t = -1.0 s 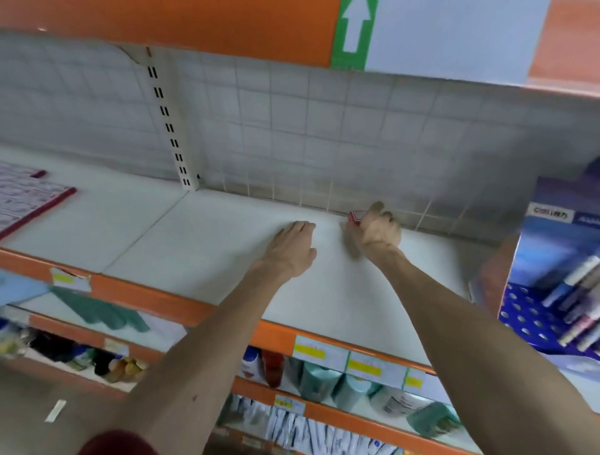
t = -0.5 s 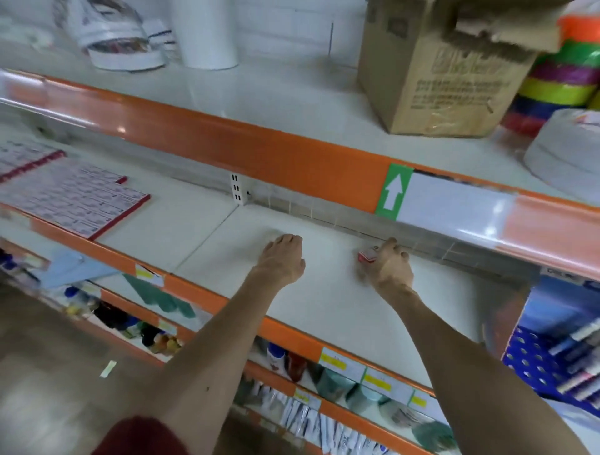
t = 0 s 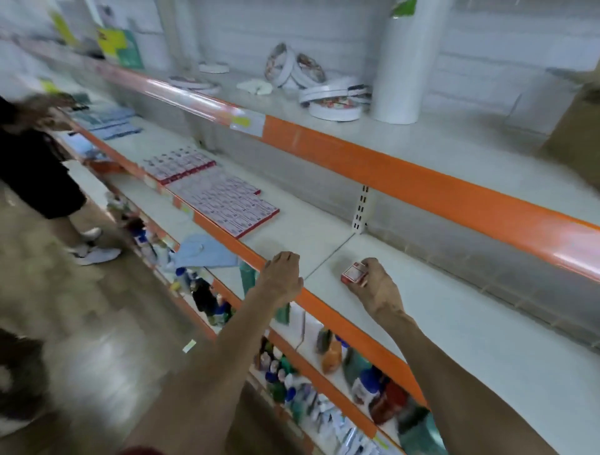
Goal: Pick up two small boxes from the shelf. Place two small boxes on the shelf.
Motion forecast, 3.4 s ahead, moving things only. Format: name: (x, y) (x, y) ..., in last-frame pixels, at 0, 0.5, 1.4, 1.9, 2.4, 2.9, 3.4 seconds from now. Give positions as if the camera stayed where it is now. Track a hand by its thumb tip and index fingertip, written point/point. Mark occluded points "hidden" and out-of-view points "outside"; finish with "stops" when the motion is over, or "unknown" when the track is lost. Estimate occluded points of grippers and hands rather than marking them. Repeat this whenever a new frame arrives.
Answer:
small red and white boxes: (354, 274) (187, 218) (177, 159) (188, 154) (193, 152) (199, 145) (204, 150)
left hand: (301, 275)/(296, 253) (112, 236)/(109, 218) (128, 160)/(132, 149) (153, 143)/(161, 136) (163, 145)/(171, 138) (169, 143)/(178, 138) (170, 141)/(178, 136)
right hand: (348, 281)/(362, 268) (189, 228)/(193, 210) (180, 168)/(179, 152) (181, 161)/(191, 149) (183, 152)/(203, 153) (191, 144)/(207, 148) (202, 145)/(211, 148)

